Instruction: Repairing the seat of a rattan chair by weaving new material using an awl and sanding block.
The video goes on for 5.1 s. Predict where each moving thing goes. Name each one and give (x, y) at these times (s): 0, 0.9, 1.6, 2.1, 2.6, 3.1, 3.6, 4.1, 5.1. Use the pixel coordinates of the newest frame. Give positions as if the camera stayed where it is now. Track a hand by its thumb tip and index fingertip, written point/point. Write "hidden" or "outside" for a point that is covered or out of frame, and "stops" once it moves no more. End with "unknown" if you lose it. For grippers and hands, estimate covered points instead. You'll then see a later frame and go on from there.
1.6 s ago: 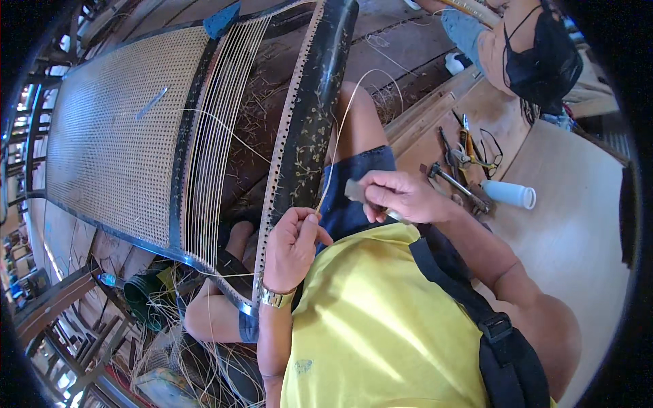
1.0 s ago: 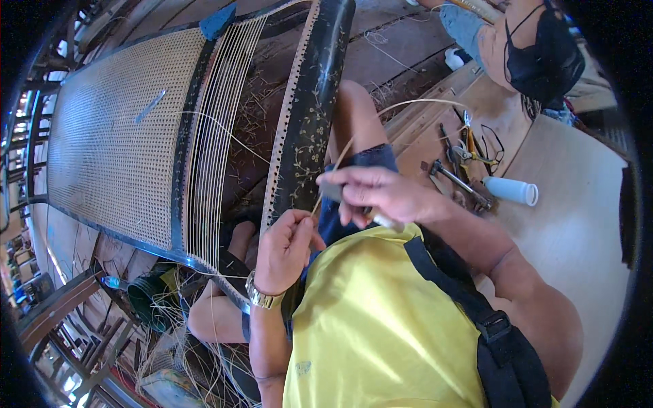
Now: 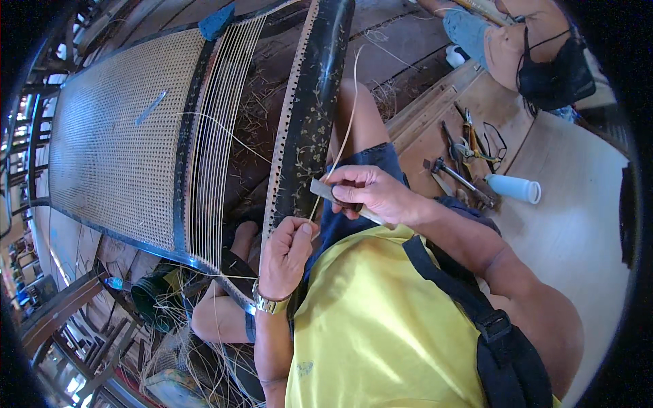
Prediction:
white-handled knife: (347, 202) (380, 164) (380, 182) outside (398, 200) (366, 209) (372, 204) (416, 183) (369, 205)
long rattan strand: (345, 141) (343, 156) (374, 154) (349, 177) (345, 141) (349, 147) (355, 146) (339, 155) (356, 161)
left hand: (308, 227)/(314, 232) (287, 269)/(283, 255) (333, 188)/(334, 201) (321, 216)/(329, 221) (329, 196)/(337, 200) (333, 206)/(325, 199) (331, 202)/(330, 209) (317, 218)/(321, 221) (331, 218)/(333, 222)
right hand: (335, 192)/(320, 188) (365, 143)/(354, 141) (377, 186)/(342, 154) outside (368, 182)/(354, 183) (349, 198)/(339, 199) (349, 187)/(340, 186) (393, 160)/(375, 158) (351, 190)/(342, 193)

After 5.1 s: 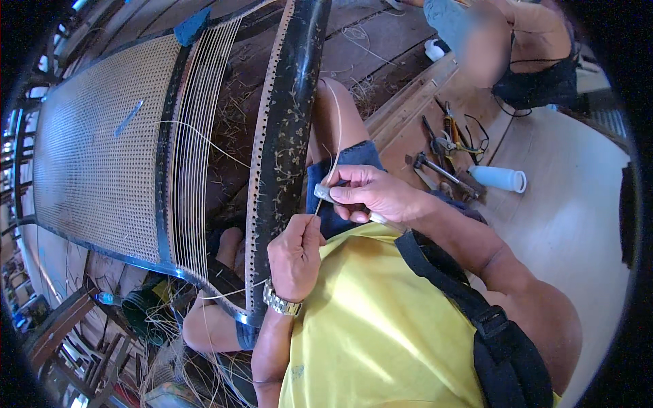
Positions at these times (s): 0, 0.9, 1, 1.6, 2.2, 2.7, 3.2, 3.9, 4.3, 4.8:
white-handled knife: (352, 206) (385, 160) (385, 158) (433, 133) (348, 172) (371, 144) (381, 140) (349, 150) (410, 103) (399, 115)
long rattan strand: (336, 161) (333, 171) (332, 173) (339, 129) (307, 208) (285, 204) (325, 177) (315, 192) (299, 180) (266, 170)
left hand: (314, 222)/(316, 225) (295, 267)/(294, 258) (296, 267)/(292, 252) (304, 218)/(308, 223) (278, 219)/(281, 222) (102, 295)/(109, 276) (280, 195)/(273, 197) (291, 217)/(285, 220) (220, 262)/(219, 271) (115, 267)/(117, 268)
right hand: (332, 192)/(324, 195) (360, 134)/(355, 138) (359, 132)/(354, 135) (404, 119)/(407, 118) (333, 191)/(334, 187) (360, 170)/(365, 168) (367, 168)/(375, 167) (345, 175)/(344, 171) (381, 113)/(388, 111) (371, 130)/(379, 129)

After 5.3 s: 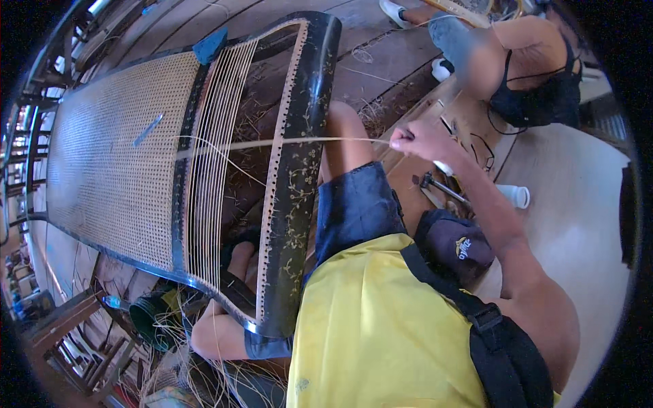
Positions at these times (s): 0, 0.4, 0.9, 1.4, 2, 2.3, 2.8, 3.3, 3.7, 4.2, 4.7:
white-handled knife: (428, 154) (379, 193) (351, 190) (317, 187) (330, 127) (310, 196) (283, 69) (368, 7) (443, 76) (404, 171) (349, 242)
long rattan strand: (286, 141) (283, 119) (267, 174) (259, 168) (272, 193) (268, 213) (243, 173) (289, 130) (305, 155) (306, 187) (327, 185)
left hand: (65, 271)/(68, 274) (257, 150)/(261, 155) (149, 207)/(158, 201) (258, 198)/(265, 204) (204, 384)/(197, 381) (207, 286)/(194, 265) (251, 281)/(259, 285) (248, 276)/(255, 277) (223, 315)/(226, 316) (285, 250)/(289, 251) (309, 239)/(306, 239)
right hand: (394, 146)/(397, 146) (343, 184)/(344, 188) (392, 148)/(394, 146) (275, 177)/(266, 176) (293, 105)/(296, 111) (269, 182)/(272, 190) (248, 39)/(245, 48) outside (420, 41)/(424, 48) (358, 138)/(358, 155) (317, 232)/(316, 238)

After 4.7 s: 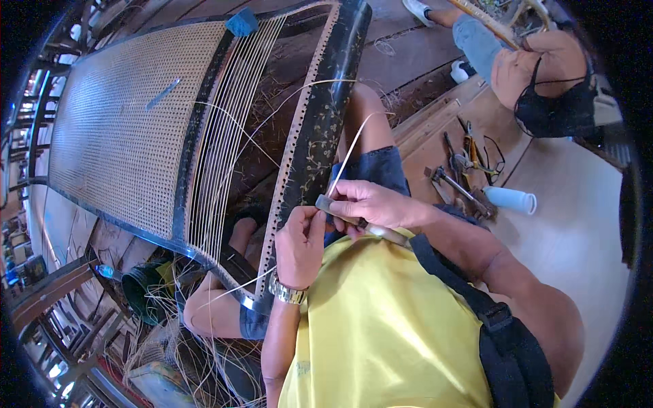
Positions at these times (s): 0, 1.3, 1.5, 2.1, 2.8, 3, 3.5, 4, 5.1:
white-handled knife: (362, 221) (384, 213) (373, 218) (365, 227) (390, 208) (410, 189) (385, 201) (373, 211) (401, 176)
long rattan strand: (345, 161) (334, 189) (339, 181) (350, 174) (345, 206) (347, 205) (339, 202) (349, 155) (336, 198)
left hand: (321, 214)/(318, 214) (301, 243)/(300, 244) (311, 230)/(308, 233) (324, 217)/(320, 217) (319, 248)/(317, 248) (297, 276)/(297, 276) (303, 238)/(283, 205) (330, 203)/(335, 206) (279, 295)/(283, 292)
right hand: (330, 206)/(328, 214) (357, 198)/(353, 201) (357, 194)/(357, 200) (339, 208)/(323, 208) (370, 188)/(359, 188) (389, 156)/(382, 156) (362, 177)/(353, 181) (348, 190)/(335, 187) (382, 148)/(372, 145)

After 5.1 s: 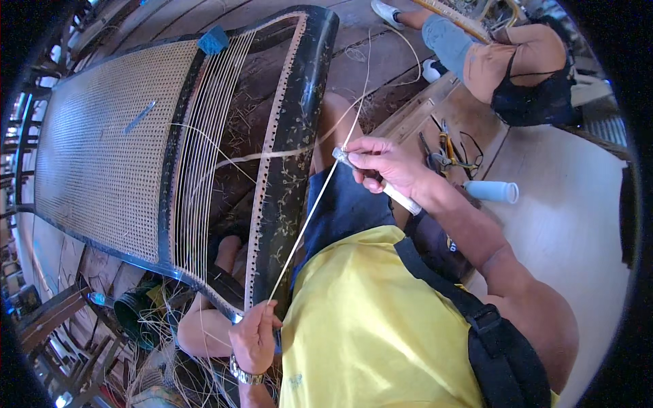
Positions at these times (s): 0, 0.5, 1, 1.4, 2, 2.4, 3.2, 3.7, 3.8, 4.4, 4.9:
white-handled knife: (377, 181) (376, 183) (437, 170) (408, 198) stops
long rattan strand: (314, 209) (332, 214) (281, 112) (218, 147) (273, 194) (238, 197) (183, 276) (177, 296) (245, 201) (197, 318) (153, 260)
blue sanding sponge: (212, 41) (212, 41) (212, 41) (212, 41) (212, 41) (212, 41) (201, 41) (214, 24) (224, 28) (229, 73) (185, 162)
left hand: (267, 310)/(271, 306) (238, 295)/(209, 263) (210, 200)/(230, 199) (219, 227)/(229, 221) (186, 290)/(191, 289) (87, 353)/(87, 352) (107, 379)/(106, 377) (119, 371)/(119, 372) (97, 356)/(97, 357) (54, 245)/(51, 234) (117, 232)/(129, 251)
right hand: (355, 155)/(345, 153) (350, 159)/(338, 157) (417, 169)/(419, 166) (401, 190)/(403, 181) (373, 108)/(376, 108) (423, 82)/(429, 83) (194, 52)/(202, 25) (234, 15)/(226, 19) (250, 16)/(237, 20) (263, 44)/(228, 47) (209, 128)/(166, 122)

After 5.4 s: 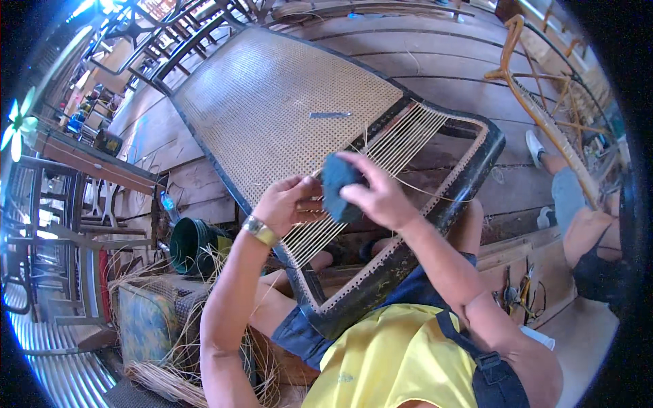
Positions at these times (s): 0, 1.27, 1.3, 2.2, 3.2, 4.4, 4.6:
long rattan strand: (408, 186) (272, 143) (273, 143) (308, 187) hidden (258, 330) (252, 326)
blue sanding sponge: (342, 189) (363, 125) (378, 121) (340, 156) (514, 149) (267, 208) (264, 200)
left hand: (307, 179)/(315, 182) (176, 165)/(178, 172) (154, 176)/(157, 182) (269, 209)/(267, 213) (222, 199)/(221, 202) (161, 385)/(161, 376) (164, 360)/(163, 359)
right hand: (349, 188)/(342, 154) (359, 126)/(350, 126) (378, 117)/(369, 118) (352, 156)/(339, 151) (517, 144)/(513, 131) (266, 203)/(266, 192) (263, 191)/(265, 177)

